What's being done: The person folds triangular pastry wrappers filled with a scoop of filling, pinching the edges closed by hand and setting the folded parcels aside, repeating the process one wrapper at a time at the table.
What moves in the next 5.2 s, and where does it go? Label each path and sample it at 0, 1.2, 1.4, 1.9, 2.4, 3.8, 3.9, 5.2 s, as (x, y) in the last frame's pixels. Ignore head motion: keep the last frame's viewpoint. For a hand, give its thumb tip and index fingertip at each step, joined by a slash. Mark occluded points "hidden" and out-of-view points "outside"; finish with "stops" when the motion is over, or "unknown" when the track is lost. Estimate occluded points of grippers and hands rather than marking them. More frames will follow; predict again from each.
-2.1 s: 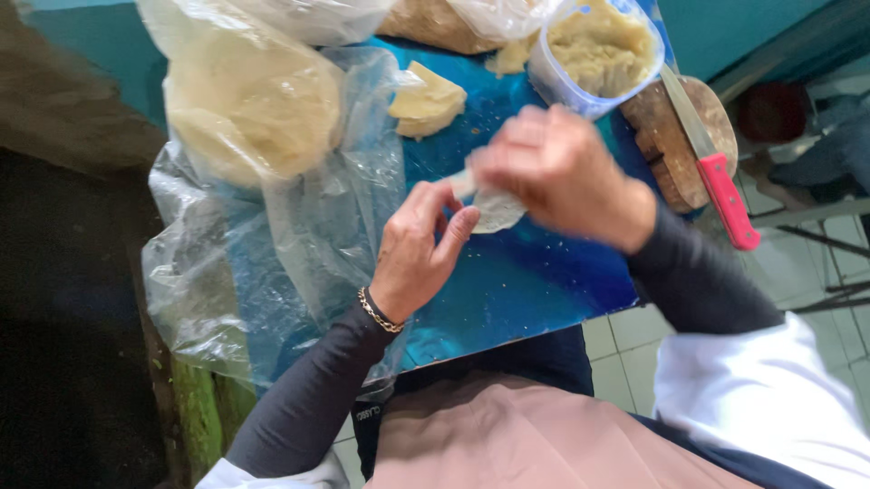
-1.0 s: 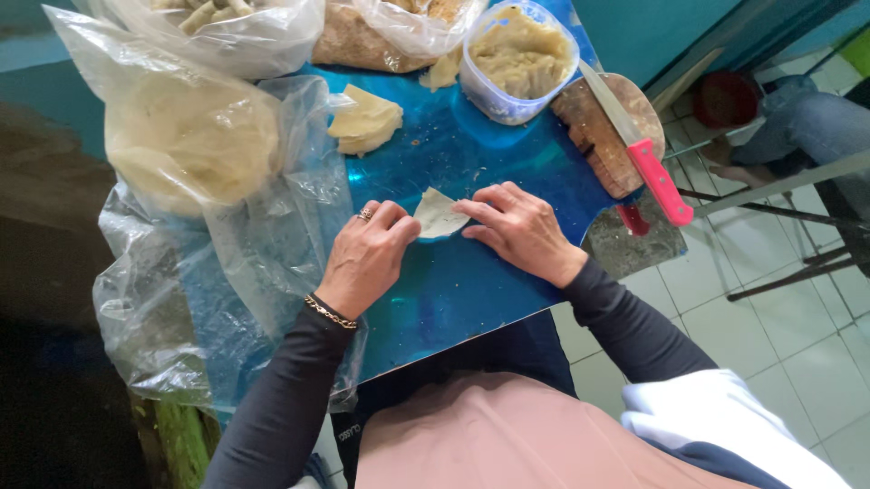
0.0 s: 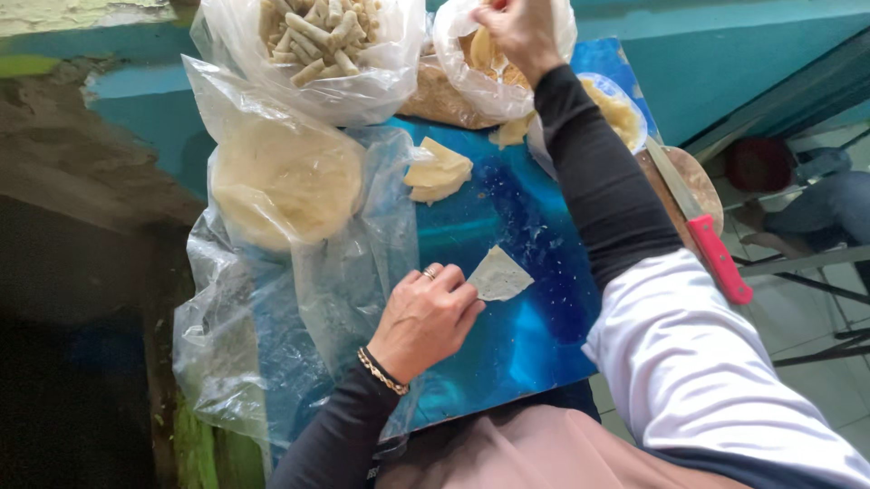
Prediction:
triangular pastry wrapper: (499, 276) (526, 302) (525, 299) (521, 292) (517, 287) (507, 288) (507, 288) (506, 278)
small cream plastic spoon: (481, 48) (531, 262) (525, 273) (525, 267) (529, 265) hidden hidden hidden
left hand: (481, 308)/(464, 310) (502, 319)/(517, 292) (507, 331)/(529, 301) (501, 326)/(517, 291) (499, 319)/(503, 291) (478, 302)/(472, 298) (476, 302)/(471, 300) (496, 284)/(492, 282)
right hand: (468, 17)/(480, 19) (562, 244)/(557, 248) (548, 261)/(544, 263) (552, 254)/(549, 254) (560, 248)/(557, 246) (538, 113)/(561, 104) (555, 216)/(561, 212) (513, 290)/(515, 282)

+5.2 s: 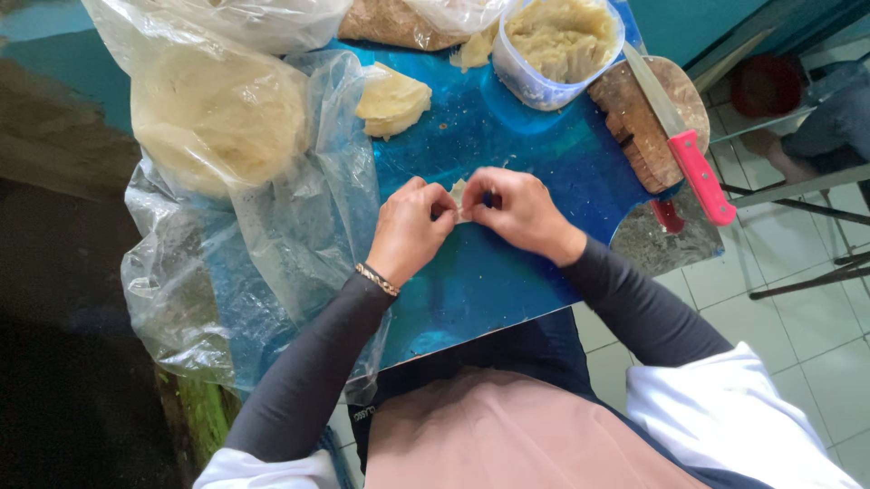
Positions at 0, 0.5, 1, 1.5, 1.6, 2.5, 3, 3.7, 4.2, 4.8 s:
triangular pastry wrapper: (461, 201) (461, 190) (462, 183) (460, 177) (448, 177) hidden hidden hidden hidden hidden
triangular pastry wrapper: hidden hidden hidden hidden hidden hidden (385, 95) (483, 147) (496, 236) (495, 235)
left hand: (452, 209)/(447, 207) (456, 209)/(454, 204) (457, 203)/(453, 201) (455, 184)/(450, 183) (448, 180)/(445, 168) (354, 124)/(317, 95) (384, 146)/(378, 115) (392, 159)/(391, 134) (470, 256)/(472, 249) (474, 256)/(470, 248)
right hand: (468, 212)/(470, 205) (467, 201)/(472, 186) (470, 194)/(474, 191) (473, 192)/(463, 175) (466, 196)/(454, 166) outside (401, 90)/(401, 82) (518, 172)/(500, 169) (562, 110)/(567, 69) (562, 111)/(576, 93)

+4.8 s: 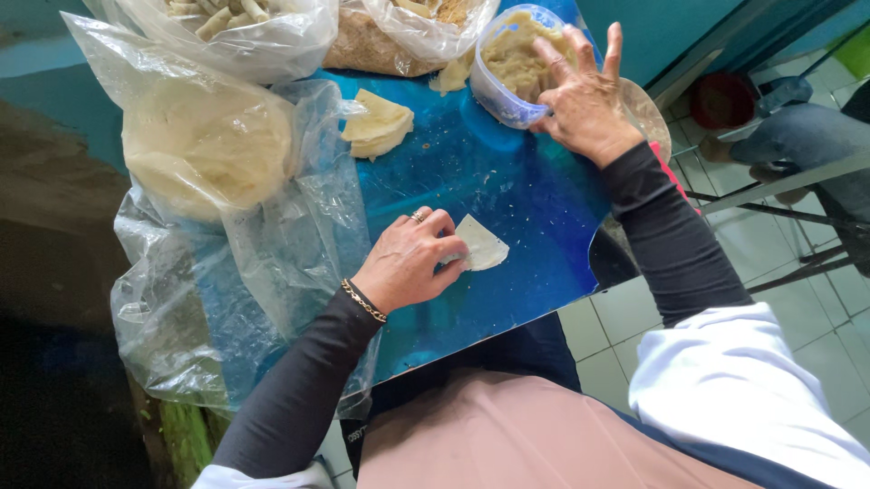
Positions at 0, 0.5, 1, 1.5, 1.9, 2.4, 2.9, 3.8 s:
small cream plastic spoon: (415, 8) (415, 8) (415, 8) (415, 8) (415, 8) outside outside (496, 249)
left hand: (462, 266)/(457, 259) (460, 268)/(458, 260) (462, 266)/(460, 257) (459, 262)/(456, 254) (457, 252)/(454, 245) (455, 252)/(453, 244) (455, 258)/(454, 249) (469, 266)/(486, 245)
right hand: (535, 129)/(547, 112) (520, 188)/(504, 173) (503, 215)/(476, 215) (523, 178)/(503, 183) outside outside outside (538, 242)/(514, 245)

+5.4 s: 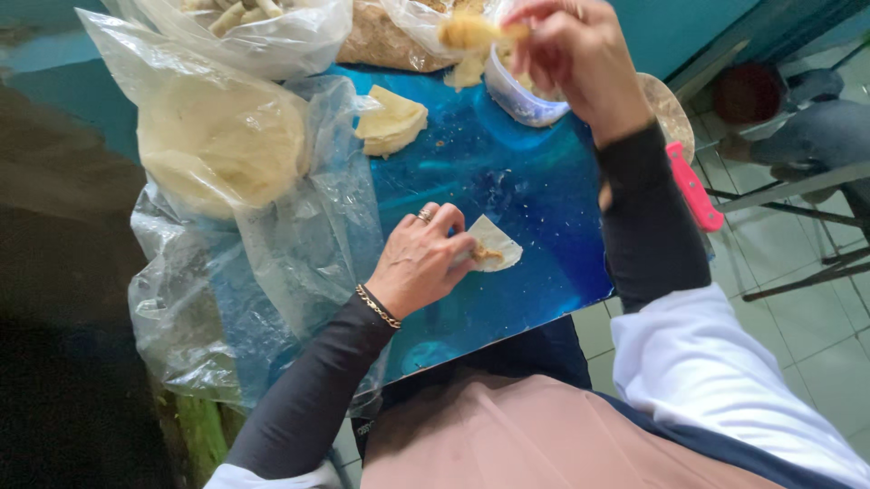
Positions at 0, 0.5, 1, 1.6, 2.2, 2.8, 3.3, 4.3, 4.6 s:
left hand: (472, 267)/(466, 251) (453, 261)/(443, 247) (457, 258)/(446, 251) (474, 257)/(466, 252) (477, 263)/(478, 249) (477, 274)/(473, 267) (477, 257)/(476, 252) (478, 236)/(471, 235) (481, 251)/(478, 245)
right hand: (551, 38)/(525, 41) (489, 128)/(498, 120) (520, 253)/(531, 247) (518, 253)/(526, 253) (511, 263)/(524, 238) (503, 270)/(517, 237) (493, 259)/(493, 250) (493, 250)/(497, 244) (492, 238)/(496, 235)

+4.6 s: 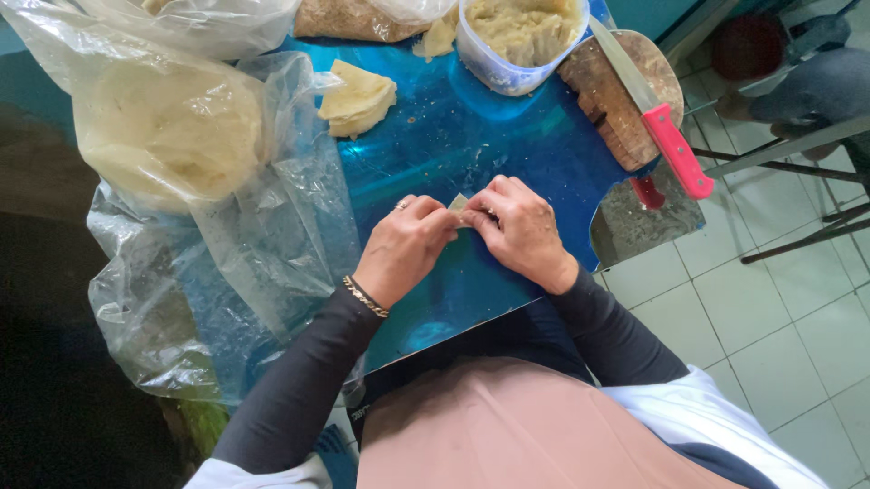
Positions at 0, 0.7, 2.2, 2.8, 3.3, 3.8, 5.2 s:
small bunch of triangular wrappers: hidden hidden (353, 89) (351, 87) (369, 50) (406, 139) (431, 138)
left hand: (454, 230)/(451, 224) (460, 211)/(452, 212) (329, 132)/(305, 91) (335, 157)/(337, 120) (335, 160)/(333, 120) (389, 156)/(404, 144) (376, 165)/(377, 155)
right hand: (466, 215)/(470, 213) (473, 218)/(475, 211) (350, 102)/(344, 96) (352, 102)/(353, 93) (373, 32)/(374, 33) (409, 169)/(411, 147) (457, 119)/(447, 121)

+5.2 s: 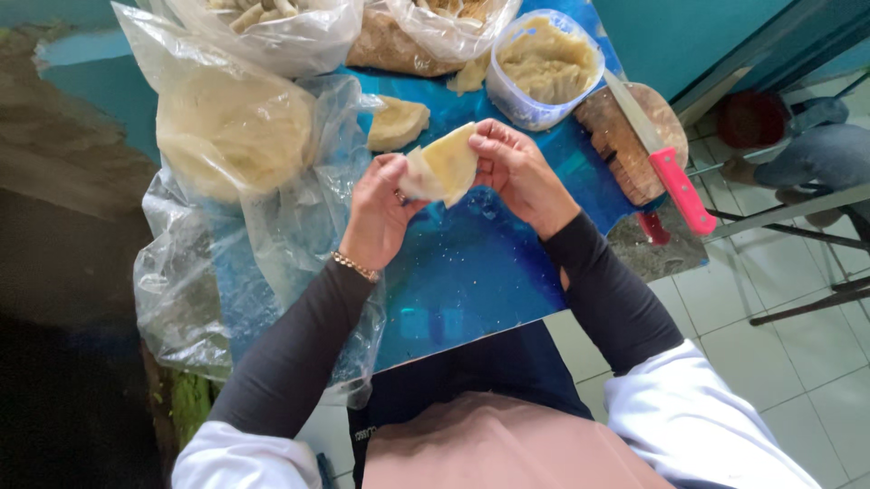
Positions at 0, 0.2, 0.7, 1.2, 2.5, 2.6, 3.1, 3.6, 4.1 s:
small bunch of triangular wrappers: (451, 160) (468, 127) (399, 103) stops
triangular pastry wrapper with holes: (416, 179) (432, 179) (430, 181) (493, 248) (484, 230) (484, 232) (488, 231) (486, 229) (478, 223)
left hand: (402, 171)/(403, 163) (412, 172)/(405, 159) (429, 184)/(417, 145) (477, 247)/(480, 209) (454, 224)/(463, 214) (453, 228)/(465, 216) (458, 234)/(465, 229) (457, 235)/(460, 229) (451, 231)/(456, 224)
right hand: (478, 137)/(469, 138) (494, 108)/(491, 107) (448, 119)/(427, 127) (497, 232)/(496, 226) (540, 161)/(518, 155) (519, 205)/(487, 200) (520, 186)/(497, 183) (523, 168)/(507, 165) (544, 130)/(539, 103)

